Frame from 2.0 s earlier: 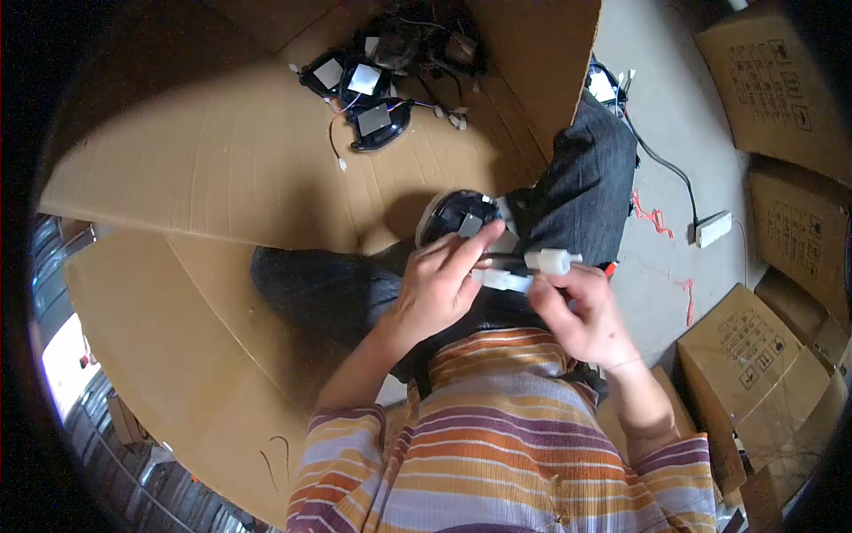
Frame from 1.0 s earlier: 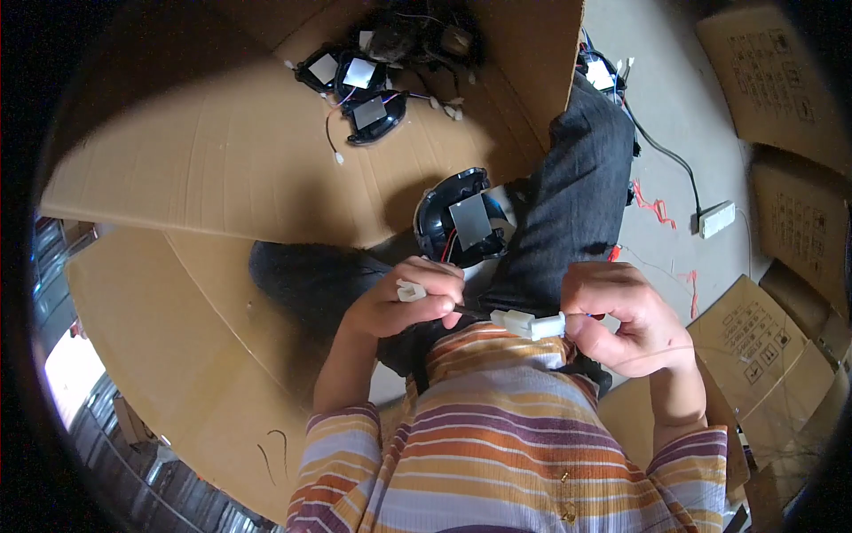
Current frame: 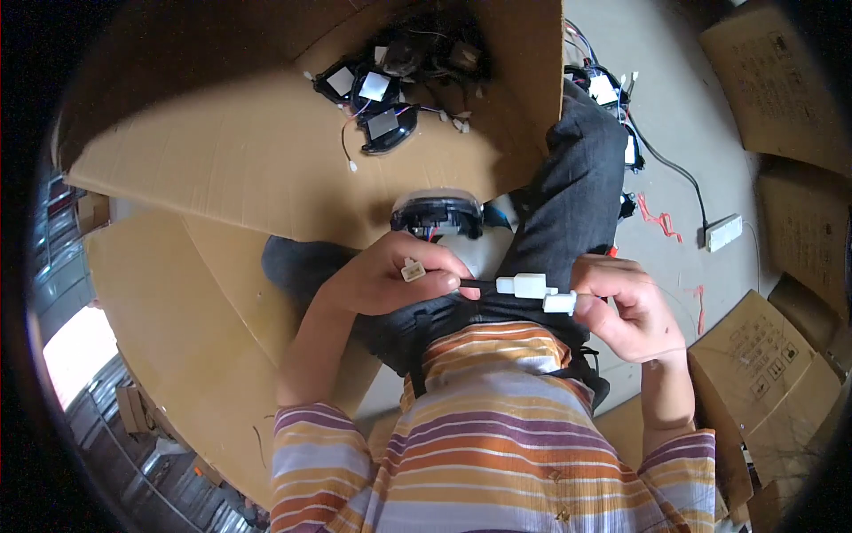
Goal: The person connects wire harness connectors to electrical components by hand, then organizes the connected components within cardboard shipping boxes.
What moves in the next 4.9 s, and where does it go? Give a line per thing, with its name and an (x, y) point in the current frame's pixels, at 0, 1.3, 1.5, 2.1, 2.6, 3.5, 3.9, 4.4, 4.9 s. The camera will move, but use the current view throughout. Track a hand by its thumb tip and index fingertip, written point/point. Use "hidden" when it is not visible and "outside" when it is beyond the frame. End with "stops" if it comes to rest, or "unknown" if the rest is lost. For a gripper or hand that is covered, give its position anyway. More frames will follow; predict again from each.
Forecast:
white test connector with wire lead: (559, 304) (500, 399) (486, 411) (499, 392) (477, 387) (487, 386) (492, 385) (484, 398) (480, 413)
black lamp with wire harness: (437, 217) (453, 277) (451, 287) (445, 283) (438, 274) (442, 278) (442, 274) (443, 273) (447, 283)
left hand: (454, 284)/(465, 290) (474, 415)/(463, 414) (463, 420)/(457, 421) (471, 408)/(467, 409) (475, 371)/(475, 341) (470, 383)/(478, 357) (445, 393)/(453, 388) (450, 402)/(459, 397) (454, 418)/(464, 412)
right hand: (582, 307)/(587, 311) (516, 410)/(521, 402) (508, 417)/(509, 412) (521, 403)/(519, 395) (498, 395)/(500, 394) (480, 393)/(481, 390) (510, 385)/(509, 388) (503, 404)/(509, 400) (497, 416)/(500, 409)

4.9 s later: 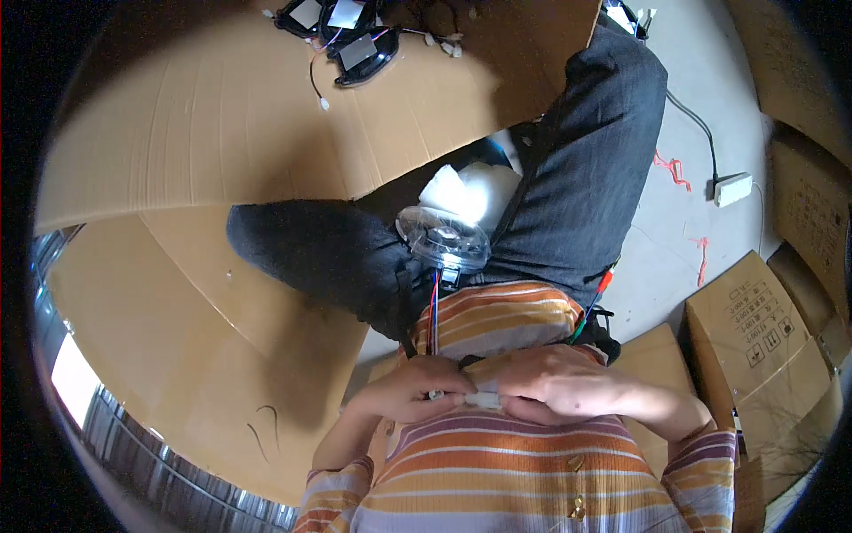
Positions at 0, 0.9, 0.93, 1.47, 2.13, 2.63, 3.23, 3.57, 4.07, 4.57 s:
white test connector with wire lead: (491, 401) (691, 351) (735, 358) (713, 145) (699, 167) (587, 326) (499, 342) (505, 361) (504, 368) (562, 302)
black lamp with wire harness: (445, 240) (578, 212) (612, 221) (677, 100) hidden hidden hidden hidden hidden hidden
black lamp with wire harness: (362, 56) (362, 56) (362, 56) (365, 57) (410, 67) (424, 151) (427, 196) (442, 228) (436, 234) (442, 204)
left hand: (461, 401)/(471, 393) (434, 176)/(444, 135) (402, 122)/(411, 100) (390, 58)/(386, 45) (386, 62)/(389, 64) (444, 178)/(467, 141) (484, 308)/(504, 267) (494, 375)/(458, 357) (503, 389)/(452, 370) (502, 315)/(508, 298)
right hand: (511, 405)/(513, 396) (662, 379)/(652, 363) (724, 384)/(708, 362) (718, 143)/(707, 146) (706, 174)/(694, 192) (611, 339)/(610, 339) (529, 353)/(538, 350) (538, 362)/(554, 359) (546, 380)/(548, 368) (582, 330)/(597, 317)

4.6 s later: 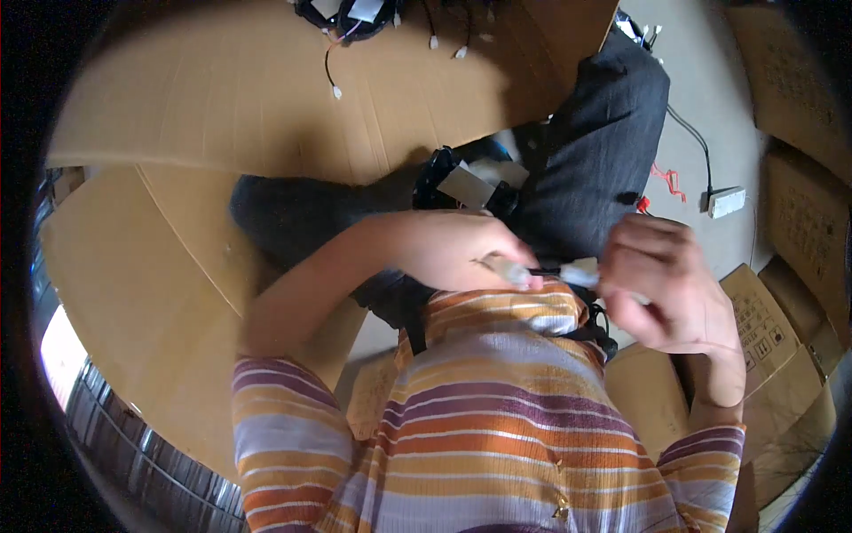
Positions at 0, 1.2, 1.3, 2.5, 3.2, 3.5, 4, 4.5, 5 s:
white test connector with wire lead: (586, 273) (567, 307) (570, 290) (571, 301) (585, 222) (580, 189) (575, 184) (565, 182) (566, 177)
black lamp with wire harness: (463, 188) (507, 176) (507, 173) hidden hidden hidden hidden hidden hidden
black lamp with wire harness: outside outside outside outside outside outside outside (384, 0) (380, 12)
left hand: (520, 294)/(523, 283) (470, 261)/(504, 246) (481, 257)/(510, 246) (73, 379)/(65, 373) outside outside outside outside outside
right hand: (605, 299)/(618, 287) (584, 312)/(577, 333) (587, 299)/(580, 319) (594, 303)/(588, 304) (602, 230)/(596, 237) (594, 197)/(587, 208) (589, 191)/(584, 202) (580, 195)/(570, 198) (579, 189)/(570, 196)

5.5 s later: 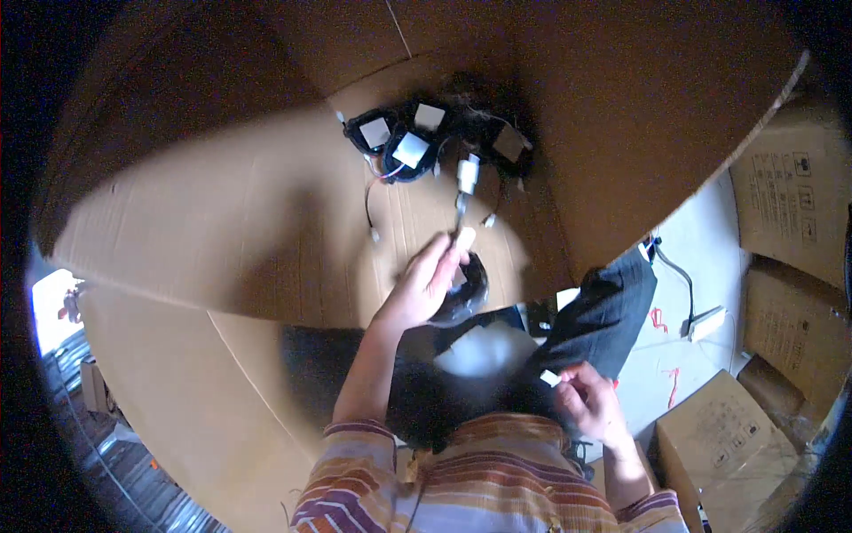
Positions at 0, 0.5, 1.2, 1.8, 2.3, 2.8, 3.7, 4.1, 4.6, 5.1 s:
white test connector with wire lead: (550, 378) (548, 416) (565, 404) (569, 428) (553, 437) (555, 420) (570, 438) (565, 417) (559, 392) (554, 375)
black lamp with wire harness: (455, 286) (515, 345) (525, 350) (501, 362) (502, 356) (509, 365) (110, 459) hidden hidden hidden
left hand: (459, 256)/(463, 250) (505, 406)/(503, 407) (509, 379)/(523, 377) (495, 406)/(505, 399) (491, 393)/(498, 385) (486, 398)/(496, 395) unknown
right hand: (561, 389)/(561, 378) (561, 421)/(561, 416) (579, 413)/(579, 410) (584, 429)/(581, 430) (567, 439)/(561, 439) (568, 425)/(569, 424) (582, 437)/(579, 440) unknown

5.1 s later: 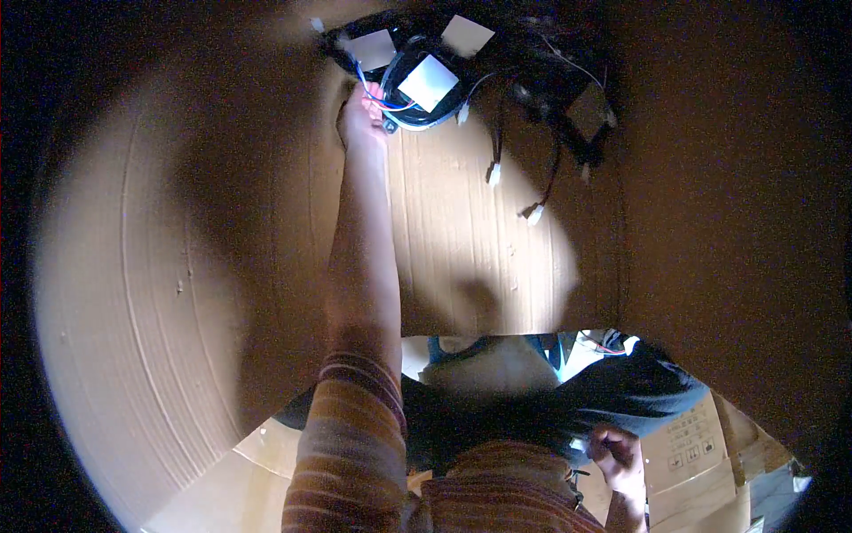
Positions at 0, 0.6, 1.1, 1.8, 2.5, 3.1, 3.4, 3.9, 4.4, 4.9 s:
white test connector with wire lead: (580, 445) (576, 480) (587, 519) (541, 527) (577, 530) (565, 523) (568, 527) (578, 519) (577, 511) (581, 465)
black lamp with wire harness: (426, 84) (534, 343) (533, 462) (530, 495) (527, 498) (541, 505) (539, 512) hidden hidden hidden
left hand: (360, 82)/(372, 86) (503, 337)/(498, 284) (529, 505)/(529, 493) outside/(494, 512) (518, 511)/(528, 507) (516, 518)/(518, 518) (514, 522)/(517, 523) unknown
right hand: (587, 456)/(592, 442) (585, 483)/(588, 479) (603, 517)/(603, 516) (553, 525)/(558, 525) (587, 528)/(590, 527) (576, 523)/(581, 522) (581, 525)/(586, 524) (590, 518)/(592, 517) (592, 508)/(595, 507) (595, 468)/(598, 466)

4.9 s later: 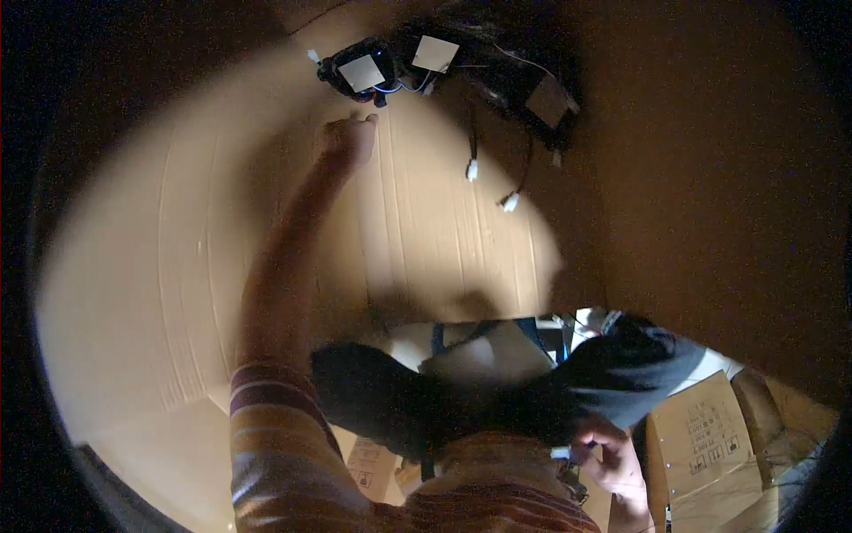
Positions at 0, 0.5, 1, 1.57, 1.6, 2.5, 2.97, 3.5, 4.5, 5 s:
white test connector with wire lead: (560, 453) (562, 434) (545, 449) (530, 499) (529, 500) (524, 520) (528, 498) (548, 520) (554, 503) (520, 528)
black lamp with wire harness: (361, 72) (351, 83) (397, 173) (478, 492) (476, 498) outside outside outside (478, 531) (494, 507)
left hand: (358, 133)/(357, 126) (373, 114)/(369, 111) (380, 176)/(380, 168) (480, 423)/(501, 395) (482, 431)/(503, 404) (496, 527)/(479, 517) (508, 508)/(509, 503) (499, 486)/(525, 484) (505, 488)/(529, 491) (499, 531)/(495, 525)
right hand: (576, 456)/(579, 454) (576, 418)/(576, 420) (563, 451)/(566, 448) (542, 501)/(546, 498) (541, 502)/(544, 499) (539, 522)/(545, 520) (544, 503)/(550, 501) (558, 523)/(559, 521) (560, 510)/(563, 510) (532, 531)/(533, 529)

